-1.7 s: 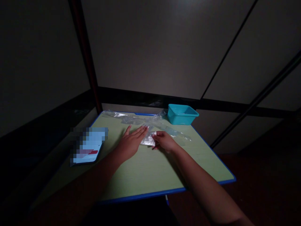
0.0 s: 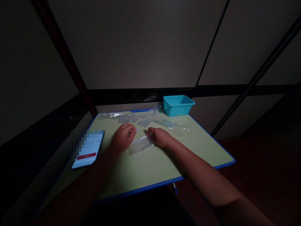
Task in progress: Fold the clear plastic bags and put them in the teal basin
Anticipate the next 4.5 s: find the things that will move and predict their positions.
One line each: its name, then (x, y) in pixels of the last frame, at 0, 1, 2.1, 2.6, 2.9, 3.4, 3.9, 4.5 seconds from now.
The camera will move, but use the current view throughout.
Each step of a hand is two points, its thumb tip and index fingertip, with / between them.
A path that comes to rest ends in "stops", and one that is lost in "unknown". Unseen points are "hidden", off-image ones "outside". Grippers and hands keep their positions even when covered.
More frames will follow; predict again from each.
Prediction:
folded clear plastic bag: (141, 144) (147, 144) (148, 143) (149, 143) (150, 141) (149, 143) (147, 143) (146, 142)
left hand: (136, 131)/(136, 134) (147, 148)/(147, 147) (146, 150)/(147, 149) (146, 151)/(148, 150) (146, 150)/(147, 150) (147, 150)/(149, 149) (147, 151)/(150, 149) (146, 142)/(146, 148)
right hand: (151, 137)/(148, 135) (151, 137)/(149, 135) (149, 139)/(148, 134) (149, 135)/(151, 132) (148, 129)/(152, 137) (146, 134)/(151, 138) (144, 135)/(148, 138) (148, 152)/(143, 141)

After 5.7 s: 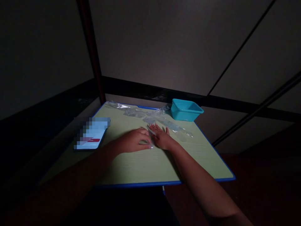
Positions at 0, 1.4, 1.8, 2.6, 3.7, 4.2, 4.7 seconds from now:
left hand: (151, 146)/(151, 146) (142, 137)/(147, 137) (145, 139)/(147, 141) (147, 139)/(147, 138) (147, 146)/(151, 144) (149, 150)/(154, 144) (149, 151)/(155, 142)
right hand: (152, 136)/(148, 126) (155, 141)/(146, 127) (155, 142)/(145, 128) (154, 139)/(151, 139) (153, 122)/(152, 127) (154, 125)/(153, 130) (158, 123)/(155, 127)

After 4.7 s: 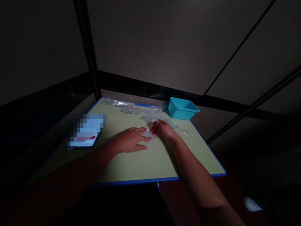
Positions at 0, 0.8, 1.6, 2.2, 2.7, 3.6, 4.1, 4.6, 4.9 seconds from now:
right hand: (156, 121)/(152, 125) (156, 122)/(152, 125) (155, 123)/(151, 127) (155, 125)/(155, 131) (154, 125)/(152, 129) (153, 125)/(149, 126) (155, 124)/(150, 125) (154, 126)/(148, 128) (157, 124)/(152, 125)

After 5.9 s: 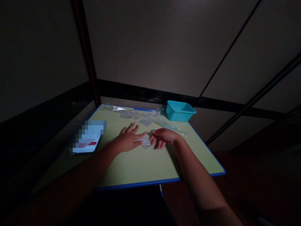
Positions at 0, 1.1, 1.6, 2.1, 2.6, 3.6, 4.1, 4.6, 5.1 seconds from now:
folded clear plastic bag: (146, 140) (145, 143) (146, 136) (146, 129) (171, 107) hidden hidden (180, 109) (180, 109)
left hand: (142, 142)/(145, 134) (145, 140)/(145, 130) (143, 130)/(145, 132) (145, 130)/(144, 132) (144, 127)/(142, 129) (143, 129)/(142, 133) (142, 130)/(142, 134) (140, 128)/(141, 130) (133, 123)/(134, 122)
right hand: (152, 133)/(151, 139) (149, 142)/(151, 140) (148, 137)/(151, 134) (147, 130)/(151, 131) (175, 107)/(178, 110) unknown

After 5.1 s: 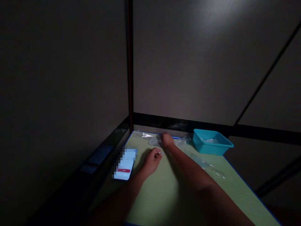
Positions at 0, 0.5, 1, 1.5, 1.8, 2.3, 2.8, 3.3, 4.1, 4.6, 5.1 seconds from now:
crumpled clear plastic bag: (176, 142) (169, 143) (174, 165) (167, 174) (161, 174) (165, 196) (173, 184) (173, 175) (176, 177) (165, 174) (168, 174)
left hand: (161, 154)/(161, 152) (152, 142)/(160, 145) (170, 165)/(170, 163) (170, 168)/(170, 165) (170, 165)/(169, 163) (173, 165)/(169, 163) (170, 160)/(167, 160) (167, 157)/(164, 160) (170, 165)/(173, 159) (161, 148)/(162, 152) (169, 158)/(166, 155)
right hand: (162, 136)/(162, 136) (174, 133)/(173, 135) (164, 190)/(166, 192) (164, 199)/(176, 202) (167, 183)/(173, 189) (167, 171)/(169, 171) (173, 163)/(176, 166) (179, 158)/(180, 162) (177, 159)/(178, 164) (173, 167)/(173, 169) (175, 163)/(174, 165)

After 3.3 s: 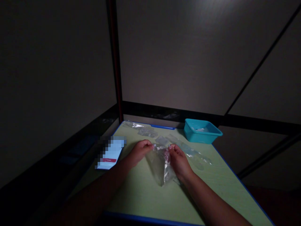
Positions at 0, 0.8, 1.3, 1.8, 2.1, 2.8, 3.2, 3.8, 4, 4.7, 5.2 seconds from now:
crumpled clear plastic bag: (162, 164) (164, 166) (154, 163) (157, 163) (162, 164) (166, 152) (167, 154) (156, 177) (155, 180) (156, 176) (159, 175)
left hand: (155, 146)/(152, 149) (158, 153)/(162, 148) (149, 137)/(150, 141) (157, 147)/(154, 144) (155, 150)/(154, 148) (156, 149)/(156, 151) (152, 147)/(149, 160) (154, 144)/(153, 141) (158, 153)/(156, 152) (156, 151)/(150, 150) (154, 152)/(149, 151)
right hand: (168, 147)/(169, 151) (166, 148)/(166, 152) (161, 156)/(161, 158) (163, 152)/(162, 154) (163, 151)/(161, 152) (174, 141)/(171, 145) (175, 141)/(175, 146) (164, 162)/(164, 160) (161, 164)/(164, 162) (166, 155)/(170, 157) (170, 148)/(171, 151)

